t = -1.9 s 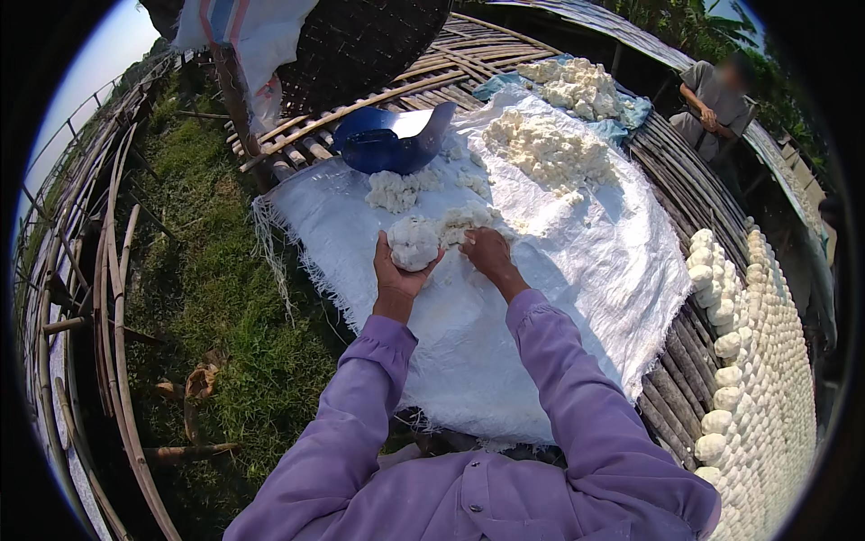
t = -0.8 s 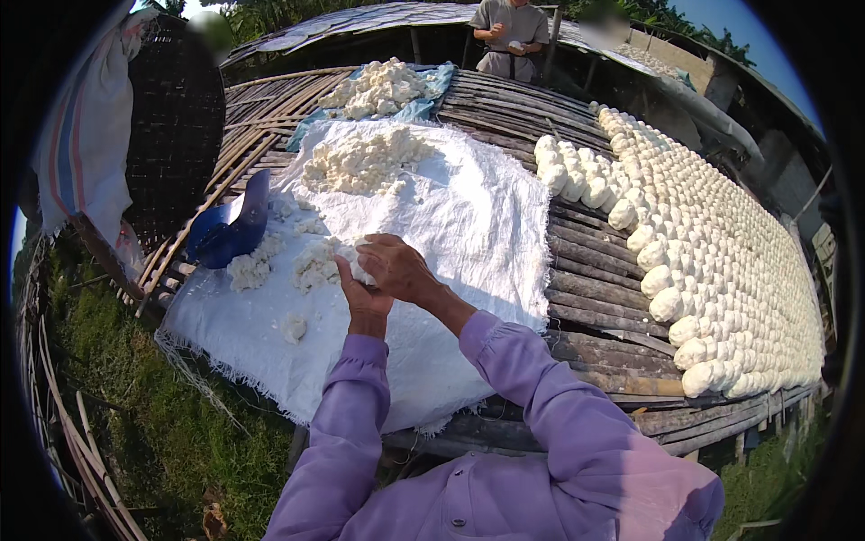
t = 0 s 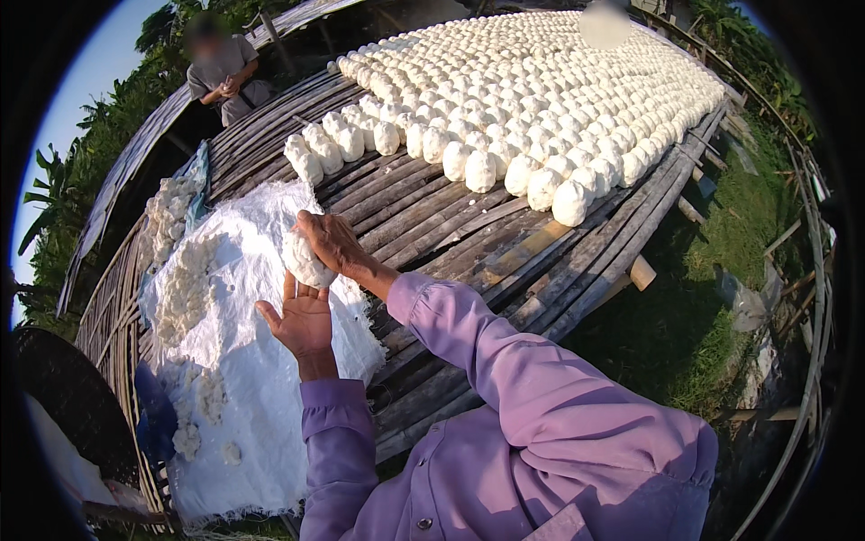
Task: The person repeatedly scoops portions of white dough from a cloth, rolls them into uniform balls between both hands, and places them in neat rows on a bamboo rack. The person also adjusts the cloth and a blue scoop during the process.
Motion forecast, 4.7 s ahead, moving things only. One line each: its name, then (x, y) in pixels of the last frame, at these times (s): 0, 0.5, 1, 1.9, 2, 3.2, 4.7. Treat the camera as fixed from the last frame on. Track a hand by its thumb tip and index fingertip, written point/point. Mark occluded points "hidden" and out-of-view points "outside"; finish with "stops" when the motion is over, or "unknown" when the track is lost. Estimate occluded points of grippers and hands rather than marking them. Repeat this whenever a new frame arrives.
white dough ball: (307, 258) (335, 263) (365, 261) (333, 305) (328, 296) (385, 232) (475, 186)
left hand: (261, 300)/(293, 266) (284, 299)/(325, 263) (319, 284)/(354, 260) (292, 312)/(321, 278) (290, 310)/(319, 273) (343, 250)/(378, 229) (267, 444)/(246, 439)
right hand: (290, 238)/(294, 244) (321, 247)/(327, 246) (351, 242)/(357, 250) (312, 262)/(312, 265) (303, 269)/(310, 275) (397, 192)/(387, 196) (288, 350)/(285, 350)

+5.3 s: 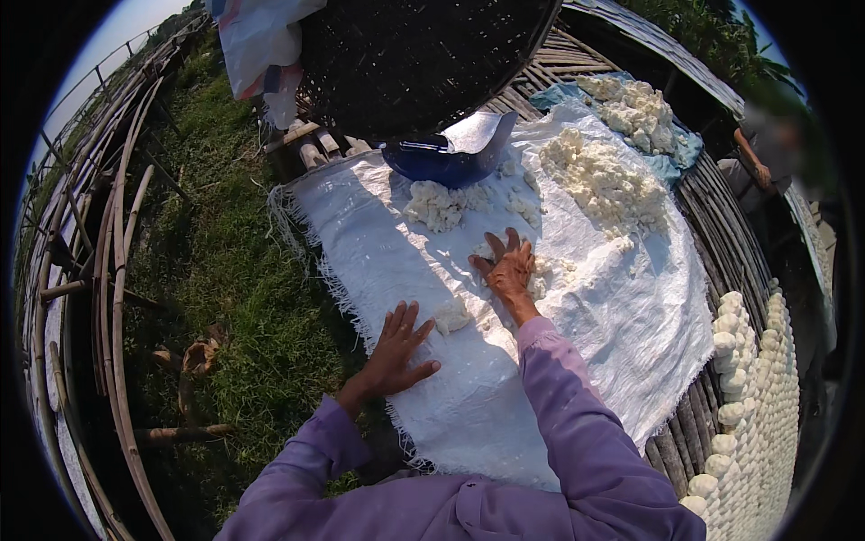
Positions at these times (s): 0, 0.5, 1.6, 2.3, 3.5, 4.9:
white dough ball: hidden hidden hidden hidden (546, 199) (501, 259)
right hand: (473, 262)/(492, 233) (398, 231)/(405, 195) (456, 233)/(466, 221) (514, 185)/(531, 179) (535, 167)/(545, 165) (554, 232)/(541, 215)

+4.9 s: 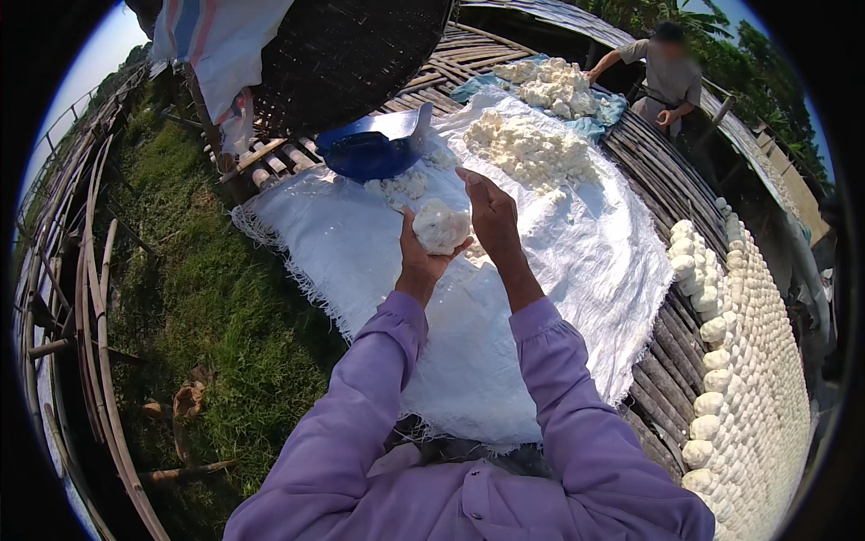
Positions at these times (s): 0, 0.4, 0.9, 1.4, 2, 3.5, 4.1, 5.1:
white dough ball: (441, 226) (490, 260) (604, 306) (643, 367) (641, 407) (652, 416) (654, 418) (696, 463)
left hand: (402, 206)/(440, 202) (457, 231)/(496, 233) (575, 282)/(610, 287) (629, 357)/(647, 360) (644, 389)/(660, 403) (668, 406)/(672, 415) (676, 403)/(677, 419) (638, 387)/(632, 362)
right hand: (473, 181)/(462, 174) (523, 235)/(499, 231) (650, 320)/(636, 300) (694, 395)/(680, 371) (690, 431)/(676, 412) (700, 438)/(683, 419) (713, 454)/(710, 433) (679, 455)/(696, 458)

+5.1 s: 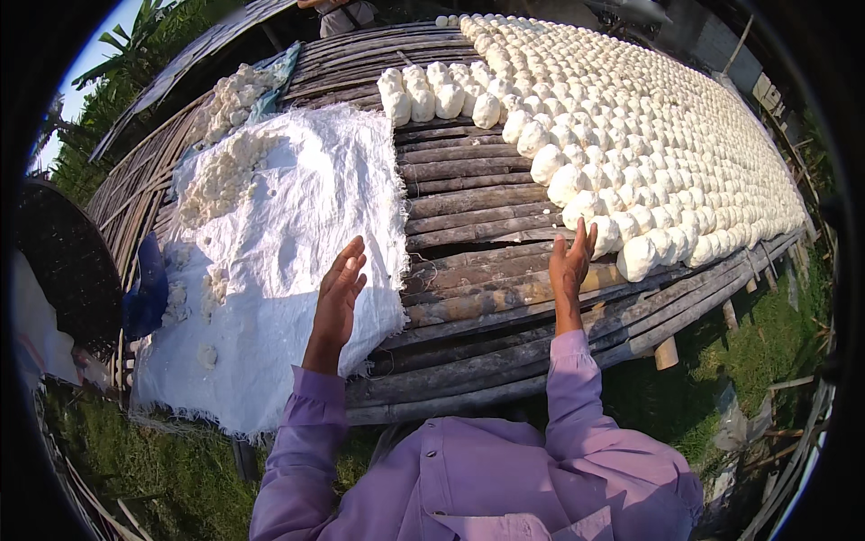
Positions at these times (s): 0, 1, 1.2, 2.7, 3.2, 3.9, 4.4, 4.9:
white dough ball: hidden hidden hidden (210, 213) (210, 232) (179, 290) (179, 307) (198, 295)
left hand: (350, 262)/(357, 241) (275, 381)/(261, 348) (276, 385)/(266, 353) (273, 380)/(261, 347) (275, 380)/(260, 345) (172, 299)/(191, 277) (175, 311)/(191, 286) (189, 300)/(213, 272)
right hand: (558, 236)/(584, 219) (213, 200)/(218, 169) (217, 207)/(221, 183) (208, 209)/(221, 193) (222, 241)/(228, 221) (155, 251)/(157, 247) (156, 276)/(160, 272) (184, 252)/(185, 246)

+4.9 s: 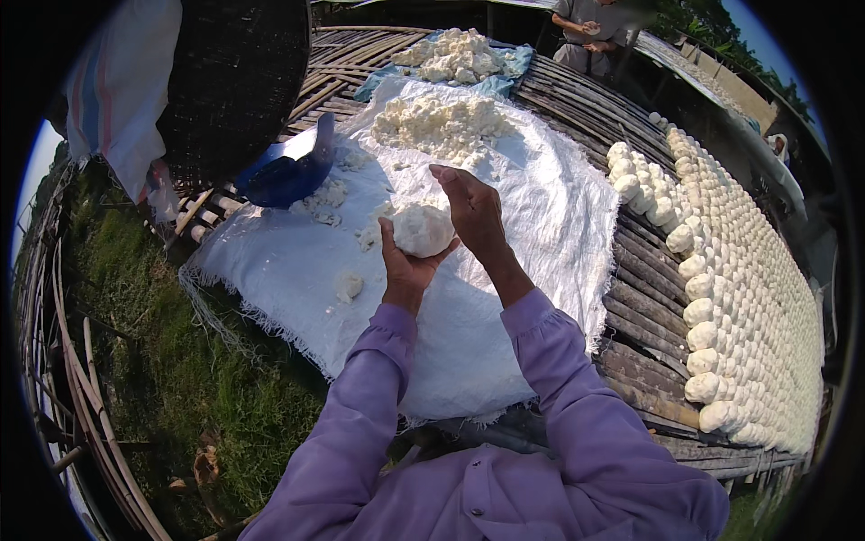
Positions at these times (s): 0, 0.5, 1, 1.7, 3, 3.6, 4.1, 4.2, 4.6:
white dough ball: (422, 230) (552, 284) (670, 344) (720, 390) (711, 426) hidden hidden hidden hidden
left hand: (379, 219)/(417, 209) (497, 249)/(529, 246) (605, 290)/(621, 293) (684, 337)/(691, 347) (420, 358)/(394, 328) (354, 381)/(358, 352) (240, 337)/(245, 311) (182, 303)/(185, 276) (139, 200)/(130, 197)
right hand: (448, 178)/(437, 169) (566, 240)/(554, 233) (665, 311)/(656, 292) (707, 351)/(702, 344) (554, 401)/(560, 374) (381, 368)/(386, 331) (382, 354)/(389, 327) (383, 354)/(390, 327) (402, 355)/(409, 334)

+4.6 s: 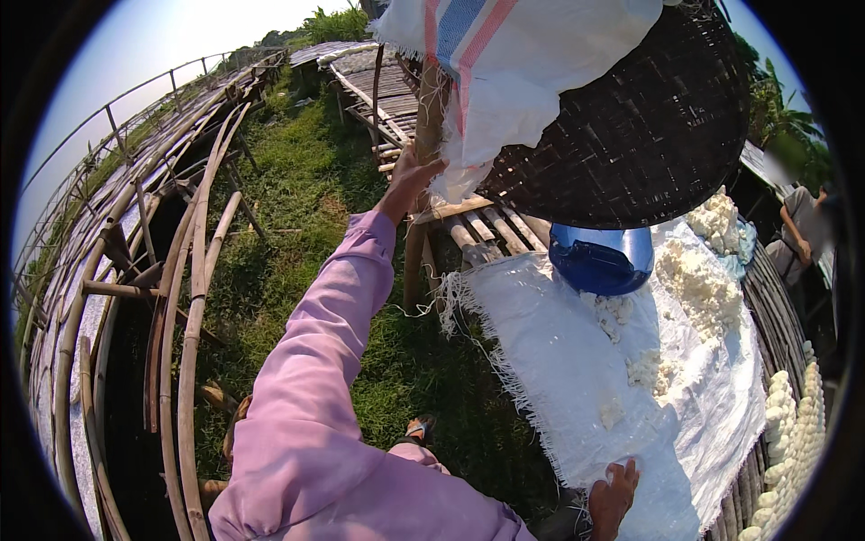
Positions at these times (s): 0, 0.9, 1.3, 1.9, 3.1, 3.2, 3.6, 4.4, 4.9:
blue plastic scoop: (601, 257) (601, 257) (601, 257) (601, 257) (601, 257) (601, 257) (601, 257) (608, 265) (663, 304)
sunshade of bamboo pole, woven tray and striped sack: (561, 101) (547, 111) (505, 79) (478, 67) (452, 78) (457, 71) (458, 58) (473, 47) (473, 47)
left hand: (453, 161)/(423, 141) (442, 139)/(418, 114) (398, 85)/(379, 71) (410, 79)/(392, 67) (403, 93)/(377, 88) (406, 94)/(379, 88) (401, 96)/(377, 87) (472, 221)/(483, 206) (497, 262)/(505, 254)
right hand: (602, 483)/(614, 469) (568, 295)/(584, 282) (443, 96)/(462, 83) (385, 33)/(398, 29) (375, 63)/(385, 52) (379, 60)/(389, 51) (379, 75)/(400, 60) (640, 274)/(658, 309) (674, 395)/(669, 388)

